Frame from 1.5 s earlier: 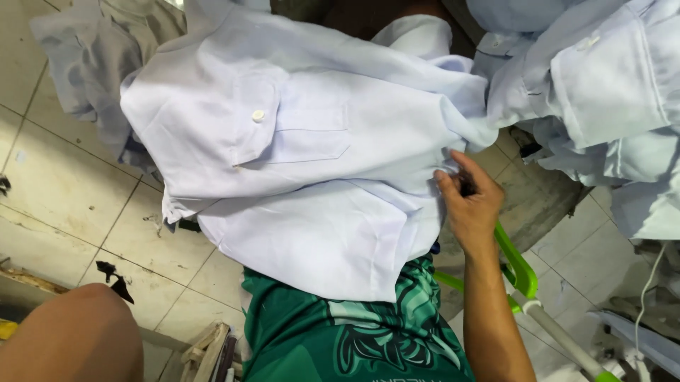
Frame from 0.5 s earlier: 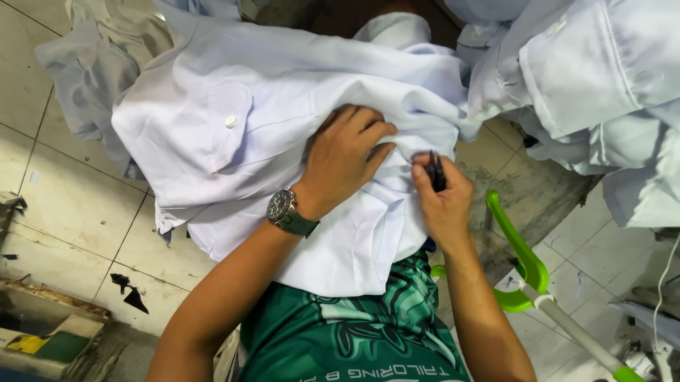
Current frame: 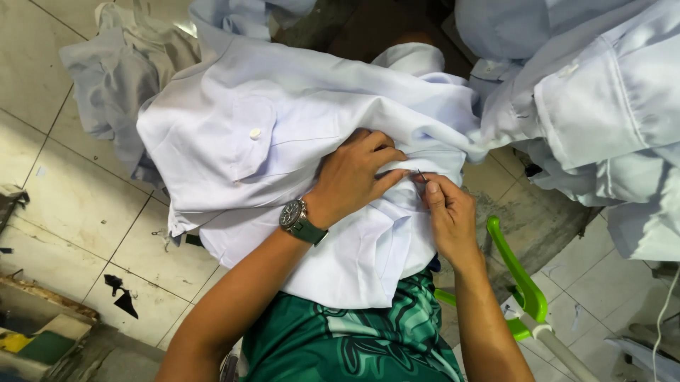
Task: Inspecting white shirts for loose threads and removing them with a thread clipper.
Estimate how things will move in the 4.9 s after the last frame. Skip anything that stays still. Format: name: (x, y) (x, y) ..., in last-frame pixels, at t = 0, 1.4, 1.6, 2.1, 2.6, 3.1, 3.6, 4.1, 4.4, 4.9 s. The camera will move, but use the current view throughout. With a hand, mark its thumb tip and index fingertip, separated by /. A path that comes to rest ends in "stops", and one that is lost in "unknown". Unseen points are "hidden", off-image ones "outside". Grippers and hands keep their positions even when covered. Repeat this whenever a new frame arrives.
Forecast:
white shirt with buttoned pocket: (308, 159) (308, 164) (308, 165) (308, 164) (321, 165) (325, 162) (320, 168) (305, 168) (321, 158) (330, 155)
black thread clipper: (424, 178) (440, 185) (437, 184) (492, 174) (547, 164) (510, 190) (293, 258) (428, 251) (490, 246) (496, 224)
left hand: (401, 171)/(401, 161) (397, 163)/(404, 176) (403, 165)/(415, 175) (401, 167)/(413, 173) (333, 197)/(332, 185) (150, 221)/(168, 223) (136, 159)/(147, 164) (118, 126)/(101, 115) (182, 138)/(169, 121) (222, 189)/(193, 166)
right hand: (435, 180)/(417, 180) (424, 180)/(435, 180) (421, 181)/(430, 184) (458, 171)/(456, 185) (523, 151)/(526, 150) (498, 174)/(496, 185) (291, 266)/(274, 233) (410, 263)/(392, 244) (477, 264)/(457, 243) (474, 232)/(470, 217)

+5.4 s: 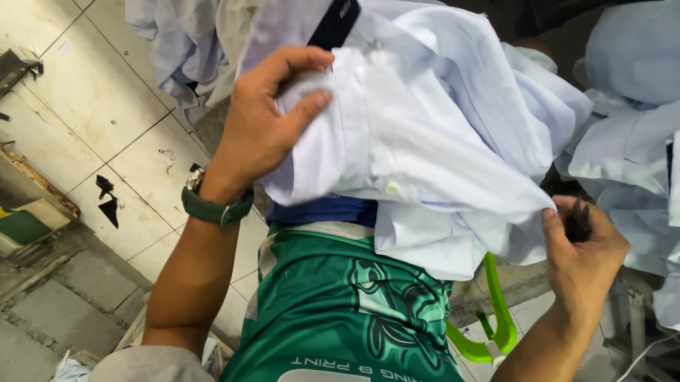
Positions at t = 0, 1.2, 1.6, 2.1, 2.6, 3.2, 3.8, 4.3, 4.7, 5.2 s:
white shirt with buttoned pocket: (425, 138) (406, 131) (404, 133) (405, 139) (409, 144) (409, 163) (401, 166) (384, 165) (607, 293) outside
black thread clipper: (578, 222) (541, 190) (532, 211) (490, 142) (416, 201) (468, 110) (494, 193) hidden hidden hidden
left hand: (328, 95)/(326, 61) (354, 184)/(343, 159) (327, 201)/(311, 185) (335, 233)/(321, 229) (267, 132)/(265, 112) (360, 269)/(372, 251) (299, 250)/(308, 232) (306, 133)/(311, 110) (525, 244)/(522, 227) (468, 266)/(481, 259)
right hand: (553, 210)/(555, 200) (508, 176)/(513, 190) (500, 195)/(504, 202) (454, 143)/(476, 114) (395, 196)/(389, 191) (420, 123)/(428, 98) (439, 192)/(453, 157) (422, 209)/(420, 215) (492, 260)/(489, 259) outside

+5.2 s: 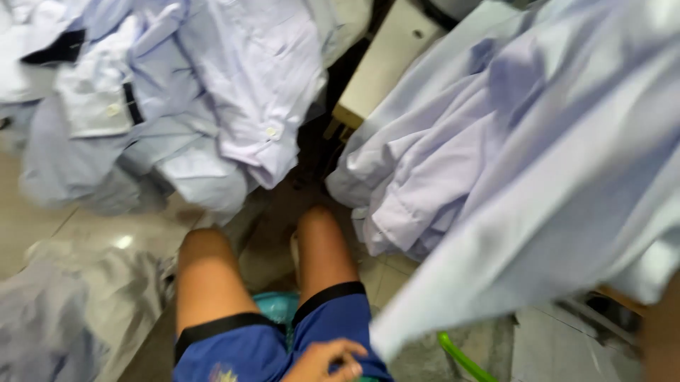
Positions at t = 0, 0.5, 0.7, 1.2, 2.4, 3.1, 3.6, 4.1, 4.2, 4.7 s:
white shirt with buttoned pocket: (552, 191) (446, 202) stops
white shirt with flap pockets: (260, 74) (260, 74) (260, 74) (266, 86) (341, 290) (266, 345) (276, 311) (267, 311) (266, 310) (268, 299)
black thread clipper: hidden hidden hidden (365, 297) hidden (333, 285) (376, 260) (282, 319) (275, 324) (272, 330)
left hand: (357, 355)/(364, 343) (230, 285)/(237, 277) (234, 166)/(208, 155) (233, 65)/(245, 60) outside/(303, 366) outside/(118, 374) (179, 348)/(136, 321) (180, 339)/(173, 320) (178, 338)/(172, 317) (200, 345)/(183, 300)
right hand: (563, 349)/(557, 349) (509, 244)/(500, 249) (360, 286)/(352, 291) (354, 294)/(346, 291) (405, 293)/(394, 286) (323, 305)/(327, 289) (357, 264)/(356, 259) (263, 344)/(262, 316) (259, 344)/(259, 324) (254, 339)/(250, 328)

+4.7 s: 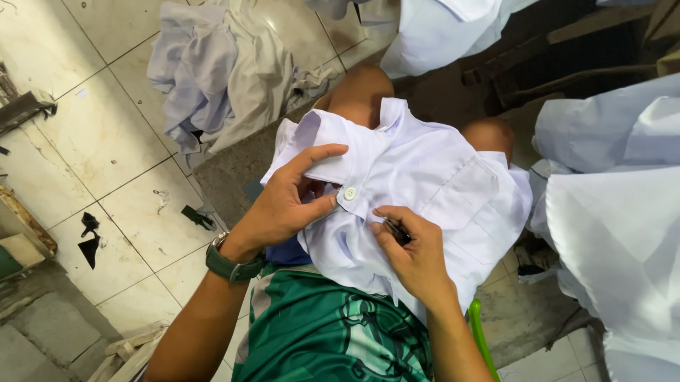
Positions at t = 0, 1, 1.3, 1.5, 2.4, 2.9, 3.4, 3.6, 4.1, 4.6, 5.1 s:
white shirt with flap pockets: (414, 202) (413, 206) (410, 209) (417, 206) (412, 202) (410, 205) (393, 205) (355, 186) (392, 193) (392, 188) (413, 181)
black thread clipper: (395, 229) (379, 238) (400, 248) (417, 256) (386, 263) (380, 255) (479, 248) (496, 249) (505, 246) (422, 304) (594, 231)
left hand: (339, 202)/(346, 145) (350, 220)/(321, 140) (350, 223)/(324, 143) (356, 223)/(338, 140) (356, 221)/(333, 142) (354, 215)/(336, 145) (301, 196)/(275, 140) (190, 156)/(161, 153) (292, 164)/(289, 148) (348, 197)/(345, 201) (332, 181)/(337, 170)
right hand: (375, 224)/(377, 211) (361, 238)/(373, 236) (426, 229)/(420, 231) (382, 271)/(407, 224) (366, 263)/(383, 258) (364, 254)/(373, 249) (463, 241)/(473, 244) (482, 240)/(488, 240) (520, 233)/(494, 231) (414, 310)/(418, 288) (572, 221)/(574, 231)

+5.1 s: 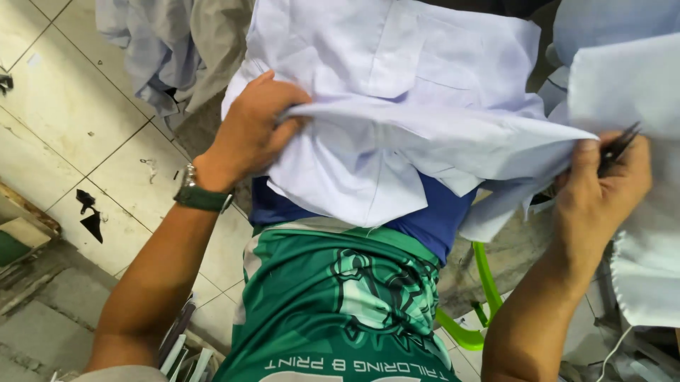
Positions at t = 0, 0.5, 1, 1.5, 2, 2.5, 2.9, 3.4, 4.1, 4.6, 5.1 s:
white shirt with flap pockets: (398, 111) (394, 122) (381, 101) (376, 99) (361, 99) (370, 100) (372, 106) (344, 110) (342, 127) (353, 126) (368, 157)
black thread clipper: (618, 149) (634, 149) (517, 180) (493, 192) (450, 166) (491, 164) (527, 177) (387, 205) (538, 170) (500, 185) (506, 178)
left hand: (304, 124)/(308, 109) (275, 55)/(279, 12) (292, 137)/(293, 111) (308, 143)/(304, 128) (40, 32)/(107, 59) (305, 65)/(296, 63) (332, 103)/(311, 92) (330, 174)/(290, 177) (213, 160)/(171, 170) (331, 198)/(341, 167) (267, 197)/(247, 176)
right hand: (591, 140)/(593, 152) (611, 146)/(614, 133) (499, 170)/(503, 166) (463, 192)/(464, 181) (428, 165)/(433, 174) (470, 170)/(478, 190) (542, 177)/(505, 164) (363, 211)/(378, 202) (500, 157)/(518, 149) (487, 182)/(484, 183) (491, 170)/(500, 166)

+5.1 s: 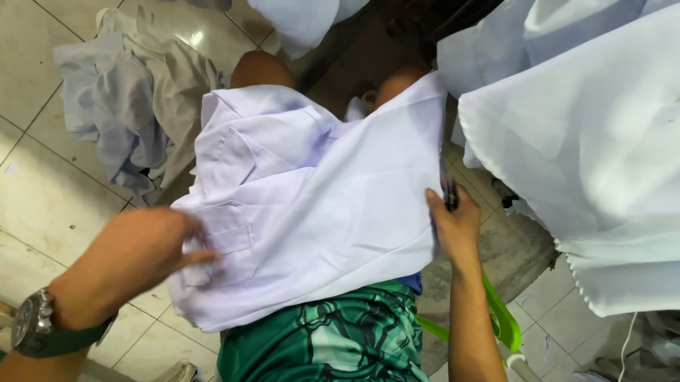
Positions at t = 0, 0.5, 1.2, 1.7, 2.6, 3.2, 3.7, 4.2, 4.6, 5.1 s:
white shirt with flap pockets: (313, 202) (317, 198) (308, 204) (309, 199) (305, 194) (302, 198) (296, 203) stops
black thread clipper: (449, 193) (336, 276) (441, 219) (598, 271) (343, 152) (324, 153) (276, 165) (287, 165) (283, 161) (278, 154)
left hand: (220, 261)/(199, 245) (359, 213)/(360, 135) (356, 259)/(362, 243) (219, 139)/(213, 142) (293, 138)/(292, 142) (287, 138)/(281, 136) (229, 164)/(217, 167) (260, 148)/(257, 148) (252, 149)/(250, 161) (243, 149)/(243, 161)
right hand: (433, 189)/(443, 183) (332, 281)/(317, 266) (422, 221)/(427, 213) (567, 257)/(577, 252) (351, 157)/(336, 158) (314, 155)/(321, 150) (268, 167)/(276, 158) (280, 168)/(285, 158) (274, 162)/(283, 157) (267, 155)/(280, 158)

